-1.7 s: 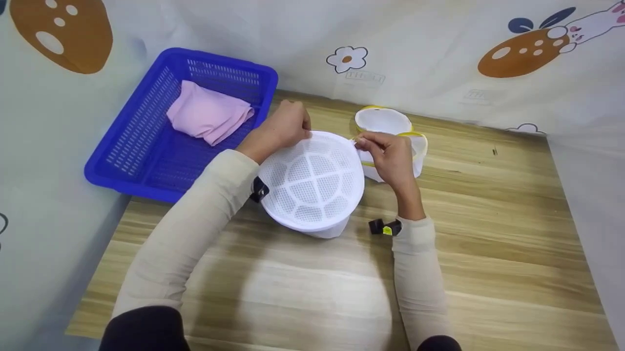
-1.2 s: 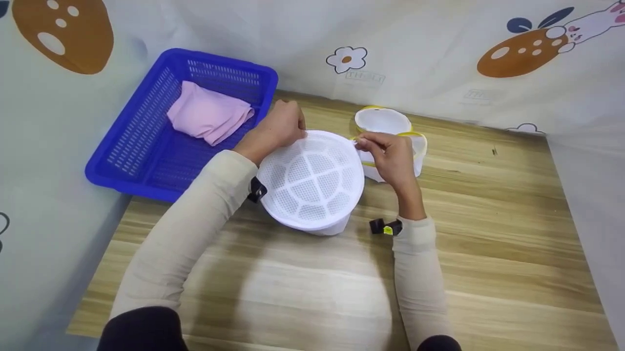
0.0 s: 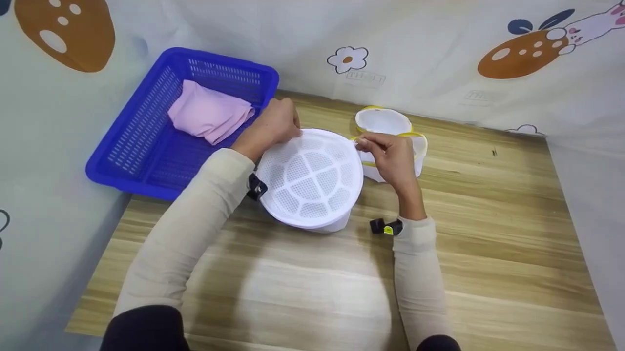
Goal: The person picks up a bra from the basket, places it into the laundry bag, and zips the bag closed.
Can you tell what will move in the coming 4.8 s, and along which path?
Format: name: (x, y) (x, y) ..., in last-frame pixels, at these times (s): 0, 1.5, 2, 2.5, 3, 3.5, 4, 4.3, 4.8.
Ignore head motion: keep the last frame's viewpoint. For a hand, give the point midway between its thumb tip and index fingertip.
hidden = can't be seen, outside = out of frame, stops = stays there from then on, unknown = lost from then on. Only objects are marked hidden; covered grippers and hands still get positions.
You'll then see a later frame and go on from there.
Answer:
left hand: (295, 135) (284, 130) (278, 131) (314, 133) (319, 135) (310, 133) (306, 132) (304, 133) (299, 132)

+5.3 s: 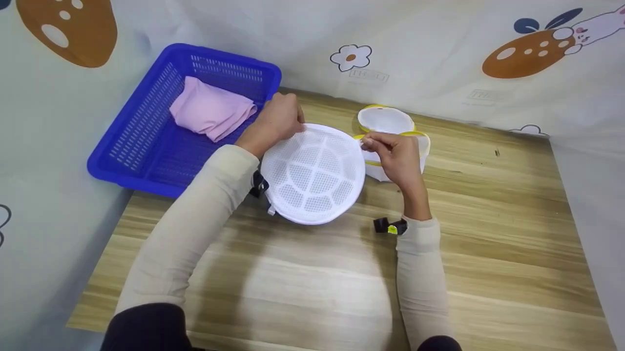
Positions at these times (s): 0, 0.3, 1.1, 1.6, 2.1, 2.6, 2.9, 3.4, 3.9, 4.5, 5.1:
left hand: (299, 129) (296, 127) (292, 129) (289, 130) (284, 123) (280, 120) (283, 122) (334, 132) (330, 131) (326, 130) (320, 127)

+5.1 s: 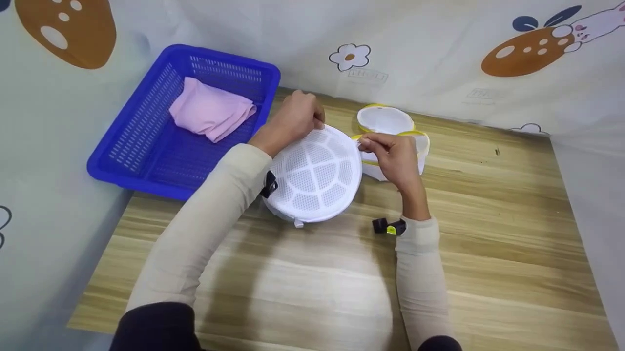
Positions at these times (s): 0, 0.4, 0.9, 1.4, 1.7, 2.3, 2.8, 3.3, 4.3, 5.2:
left hand: (319, 127) (316, 126) (314, 125) (310, 123) (310, 122) (308, 121) (303, 119) (302, 119) (330, 130) (319, 126)

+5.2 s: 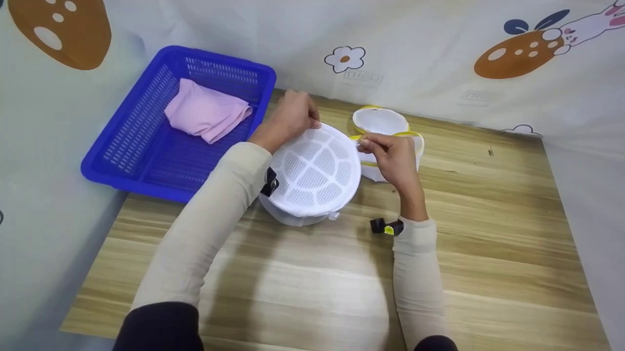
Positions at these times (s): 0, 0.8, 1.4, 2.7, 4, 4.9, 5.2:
round white mesh laundry bag: (311, 174) (312, 173) (311, 173) (310, 171) (309, 170) (317, 176) (328, 180)
left hand: (315, 127) (311, 125) (309, 125) (297, 121) (293, 122) (292, 131) (305, 138)

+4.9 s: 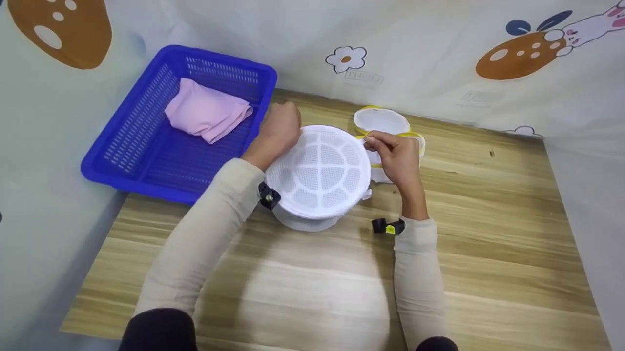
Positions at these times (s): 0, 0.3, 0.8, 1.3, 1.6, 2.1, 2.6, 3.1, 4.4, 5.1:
round white mesh laundry bag: (317, 176) (328, 180) (330, 185) (326, 186) (326, 187) (324, 185) (323, 184) stops
left hand: (292, 131) (305, 139) (327, 138) (321, 138) (320, 138) (317, 138) (313, 136) (312, 136) (305, 133) (306, 132)

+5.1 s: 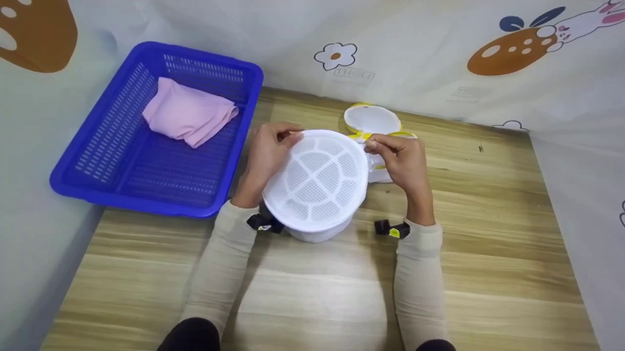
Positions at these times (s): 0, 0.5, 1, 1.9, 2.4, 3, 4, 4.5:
round white mesh laundry bag: (315, 183) (325, 189) (324, 195) (322, 193) (320, 192) (319, 190) (317, 189) (309, 173)
left hand: (297, 135) (306, 142) (312, 148) (305, 145) (302, 144) (298, 142) (292, 143) (273, 133)
right hand: (364, 146) (364, 146) (362, 148) (365, 149) (365, 149) (367, 151) (362, 149) (410, 125)

